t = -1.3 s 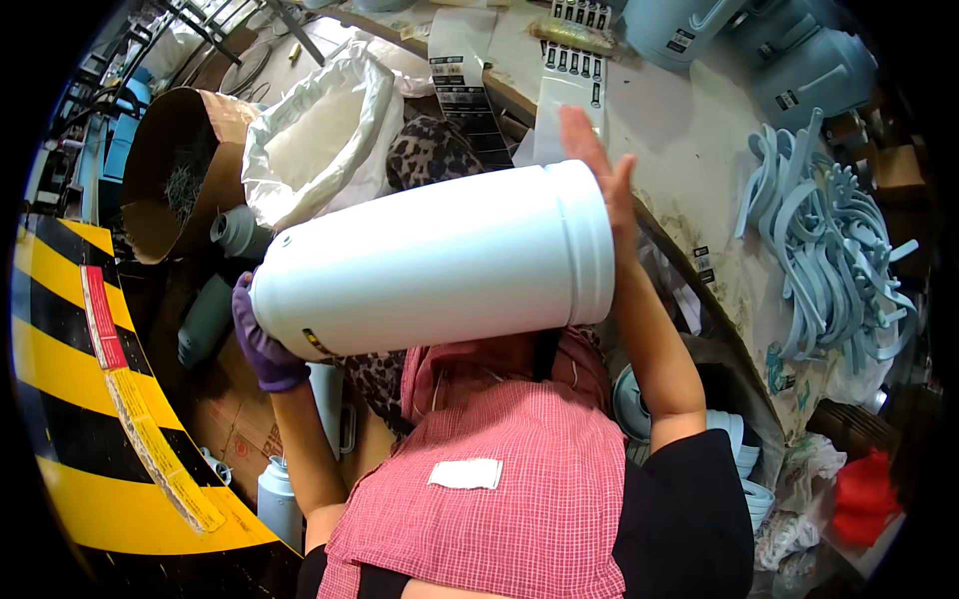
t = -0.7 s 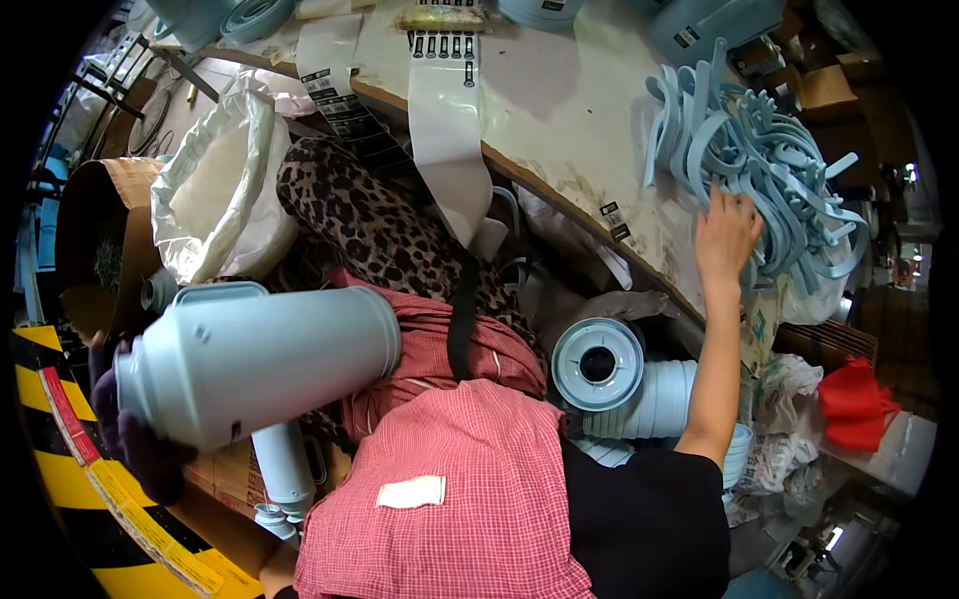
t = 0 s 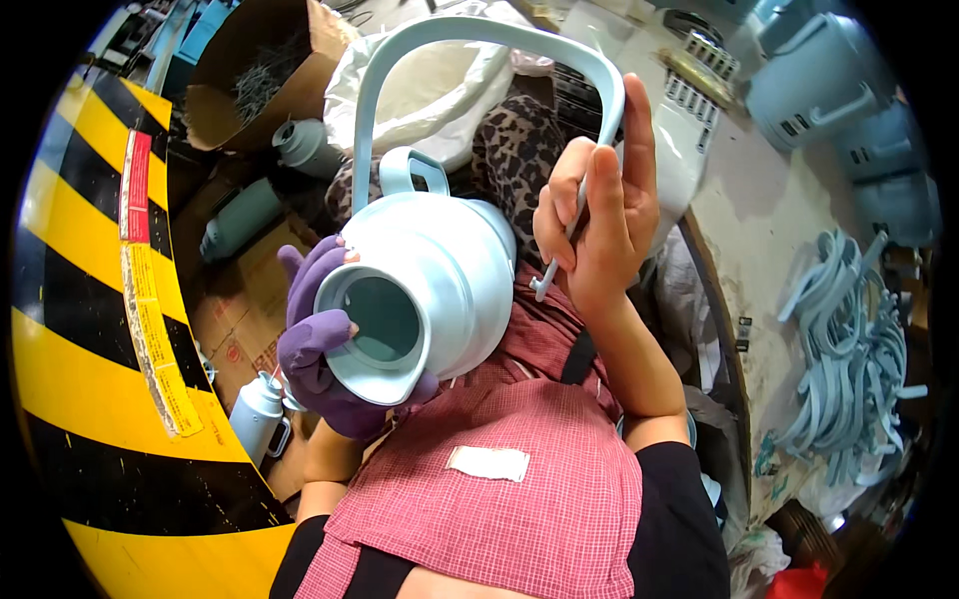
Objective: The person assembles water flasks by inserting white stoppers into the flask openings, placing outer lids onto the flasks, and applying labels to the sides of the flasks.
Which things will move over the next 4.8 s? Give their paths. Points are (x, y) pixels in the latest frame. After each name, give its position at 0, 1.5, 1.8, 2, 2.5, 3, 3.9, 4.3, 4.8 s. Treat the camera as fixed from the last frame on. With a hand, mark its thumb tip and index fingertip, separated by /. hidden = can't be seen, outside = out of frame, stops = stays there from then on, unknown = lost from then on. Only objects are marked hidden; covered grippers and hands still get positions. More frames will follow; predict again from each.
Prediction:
light blue flask: (420, 292) (554, 296) (545, 113) (791, 87) (814, 38) stops
curved blue carry handle: (487, 30) outside (528, 274) (734, 78) (767, 1) (767, 1) hidden hidden hidden
light blue flask: (313, 330) (313, 330) (313, 330) (313, 330) (313, 339) (302, 158) (378, 306) (361, 272) (169, 70)
left hand: (446, 372)/(348, 320) (376, 243)/(389, 167) (380, 173)/(369, 145) (360, 245)/(345, 223) (344, 317)/(347, 301) (318, 290)/(296, 267) (446, 350)/(365, 90) (427, 310)/(370, 74) (151, 116)/(134, 104)
right hand: (609, 151)/(633, 77) (634, 99)/(562, 61) (605, 90)/(571, 83) (839, 171)/(830, 146) (841, 103)/(859, 116) (392, 227)/(374, 214) (435, 322)/(392, 248) (428, 293)/(428, 230) (459, 22)/(454, 20)

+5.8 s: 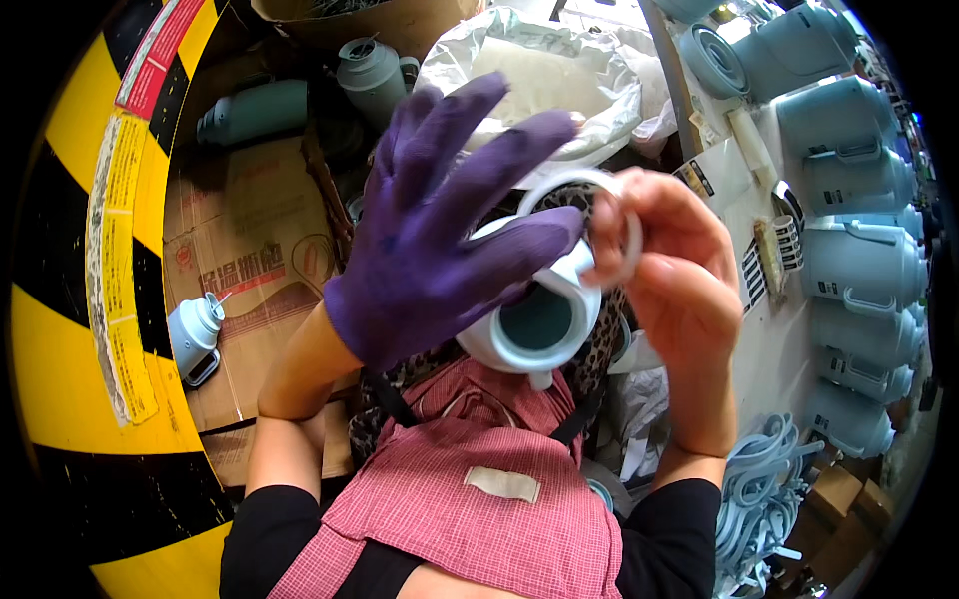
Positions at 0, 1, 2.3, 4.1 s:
light blue flask: (527, 307) (547, 299) (550, 300) (514, 277)
white sealing ring: (580, 228) (553, 290) (556, 308) hidden
strip of black and silver labels: (697, 177) (697, 177) (697, 177) (697, 234)
left hand: (518, 250)/(538, 204) (566, 344)/(525, 274) (552, 363)/(539, 335) (676, 188)/(691, 168)
right hand: (636, 252)/(619, 192) (561, 320)/(568, 306) (577, 341)/(573, 326) (741, 148)/(747, 125)

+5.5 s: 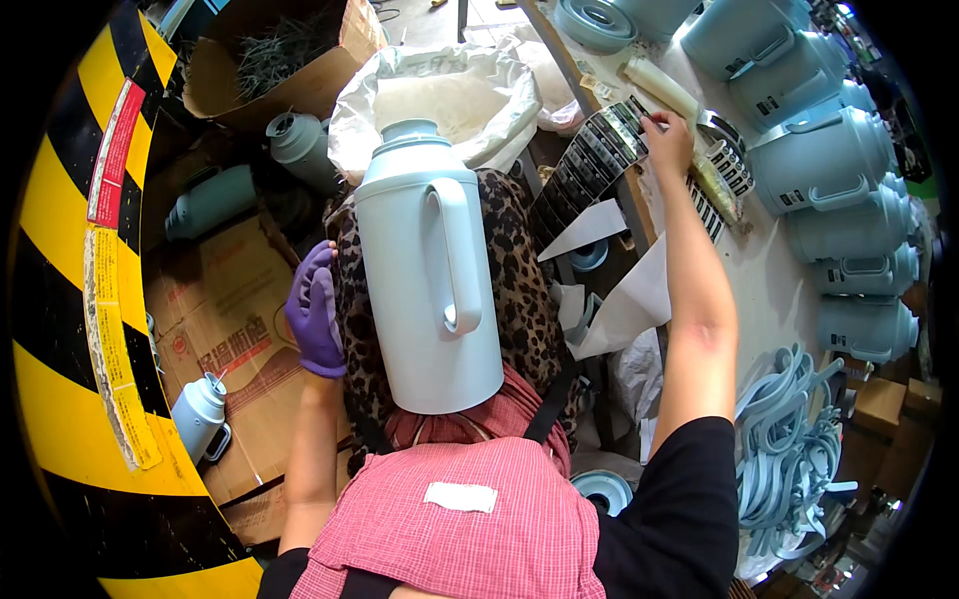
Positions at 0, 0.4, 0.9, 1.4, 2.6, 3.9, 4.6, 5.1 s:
light blue flask: (427, 277) (425, 277) (434, 279) (435, 281) (385, 316) (435, 303) (438, 303) (380, 265)
narrow black brand sticker: hidden hidden hidden hidden (708, 253) (438, 231) (430, 232) (340, 184)
left hand: (324, 270)/(331, 249) (436, 384)/(411, 323) (444, 389)/(417, 330) (459, 391)/(434, 346) (292, 164)/(340, 146) (419, 226)/(398, 226) (402, 219)/(367, 167) (369, 100)/(390, 88)
right hand: (643, 120)/(652, 117) (652, 136)/(660, 128) (653, 122)/(659, 119) (508, 354)/(510, 326) (713, 250)/(719, 234) (456, 231)/(465, 233) (494, 230)/(497, 204) (621, 473)/(630, 461)

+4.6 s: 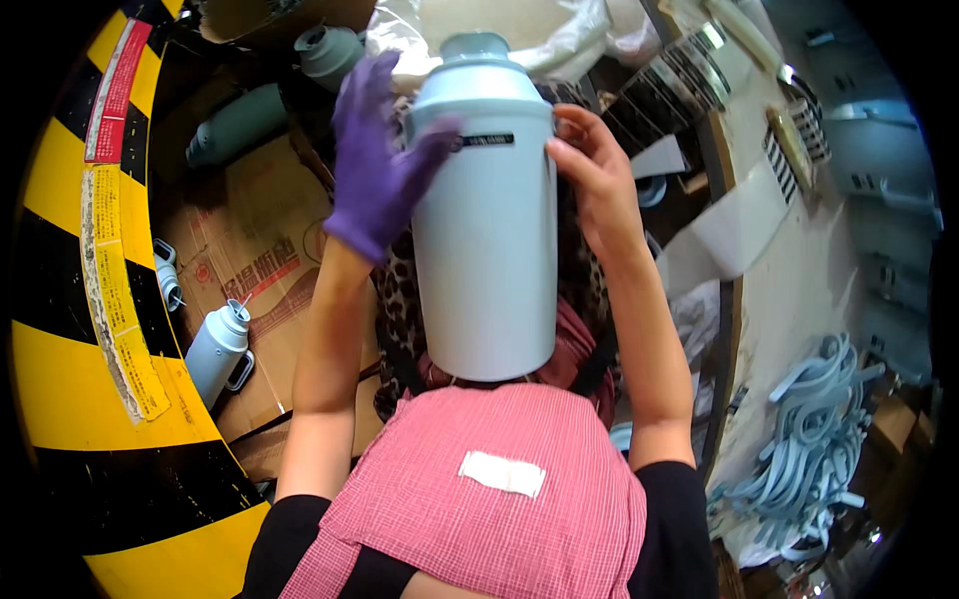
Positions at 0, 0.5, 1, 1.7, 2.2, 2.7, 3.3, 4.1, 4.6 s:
light blue flask: (484, 225) (411, 181) (370, 167) (484, 191) (548, 184) (550, 211) (398, 280) (384, 256) (407, 266)
narrow black brand sticker: (479, 141) (371, 96) (240, 147) (319, 242) (382, 279) (382, 273) hidden hidden hidden
round blue base cap: hidden (656, 462) (740, 415) (842, 376) (874, 476) hidden (548, 340) hidden hidden
left hand: (446, 123)/(404, 67) (405, 5)/outside (240, 19)/outside (339, 189)/(330, 153) (339, 172)/(367, 150) (400, 203)/(394, 163) (90, 340)/(94, 122) (420, 510)/(139, 282) (436, 457)/(245, 299)
right hand: (555, 144)/(557, 117) (658, 430)/(668, 418) (748, 413)/(754, 398) (759, 352)/(808, 331) (718, 426)/(776, 371) (725, 461)/(787, 415) (815, 367)/(820, 349) (884, 392)/(898, 444) (776, 206)/(785, 121)

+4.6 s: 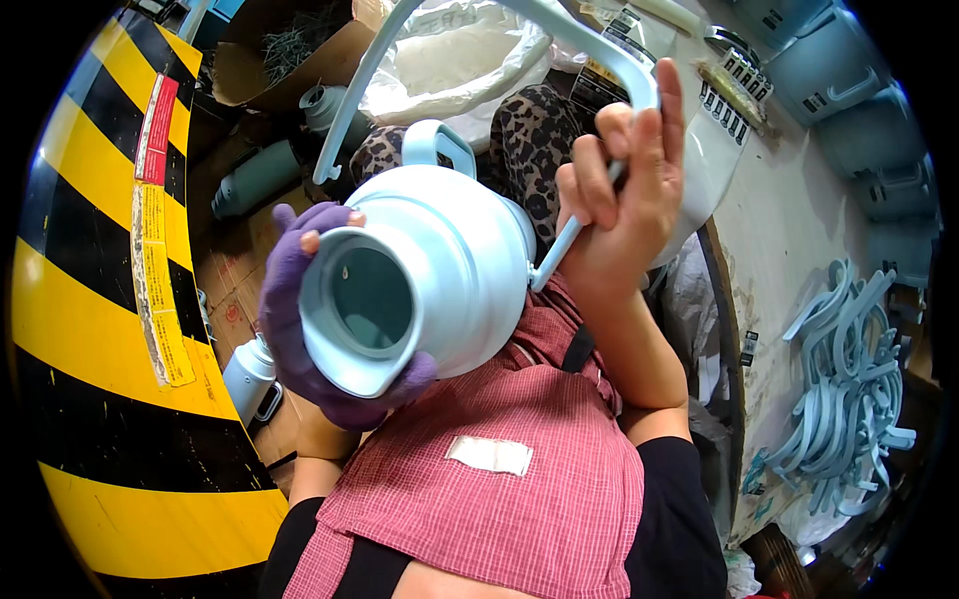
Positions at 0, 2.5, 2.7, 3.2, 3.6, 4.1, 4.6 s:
light blue flask: (423, 277) (877, 190) stops
curved blue carry handle: (524, 7) (845, 157) stops
light blue flask: outside outside outside outside outside outside (513, 63)
left hand: (428, 359)/(299, 212) (316, 267)/(312, 256) (371, 266)/(347, 244) (399, 263)/(379, 235) (354, 257)/(349, 245) (332, 223)/(334, 215) outside
right hand: (661, 116)/(666, 63) (622, 167)/(615, 151) (467, 230)/(462, 202) (590, 137)/(584, 104) outside outside (671, 64)/(639, 58)

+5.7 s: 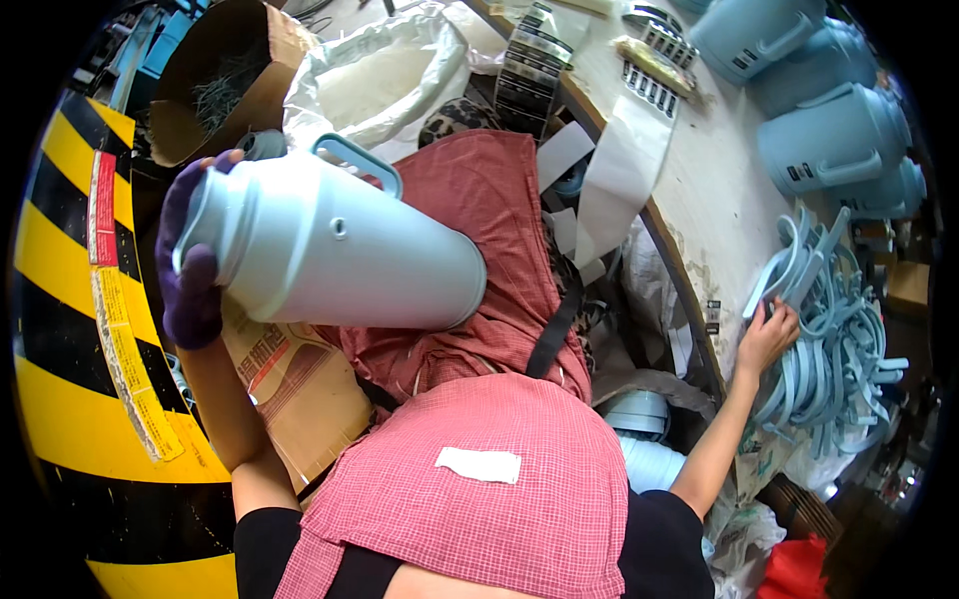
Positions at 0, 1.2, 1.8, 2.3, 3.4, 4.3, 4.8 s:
light blue flask: (337, 247) (390, 337) (413, 364) (399, 330) (401, 323) (799, 61) (785, 41)
curved blue carry handle: (779, 270) (390, 141) (366, 132) (355, 140) (313, 160) (692, 37) (729, 23)
left hand: (195, 246)/(209, 153) (369, 530)/(246, 459) (344, 336)/(346, 294) (318, 334)/(322, 272) (251, 326)/(301, 243) (387, 217)/(396, 190) (635, 179)/(648, 137)
right hand: (769, 301)/(781, 295) (512, 152)/(463, 149) (524, 232)/(500, 225) (444, 219)/(463, 252) (426, 242)/(417, 230) (817, 150)/(814, 154) (772, 79)/(805, 87)

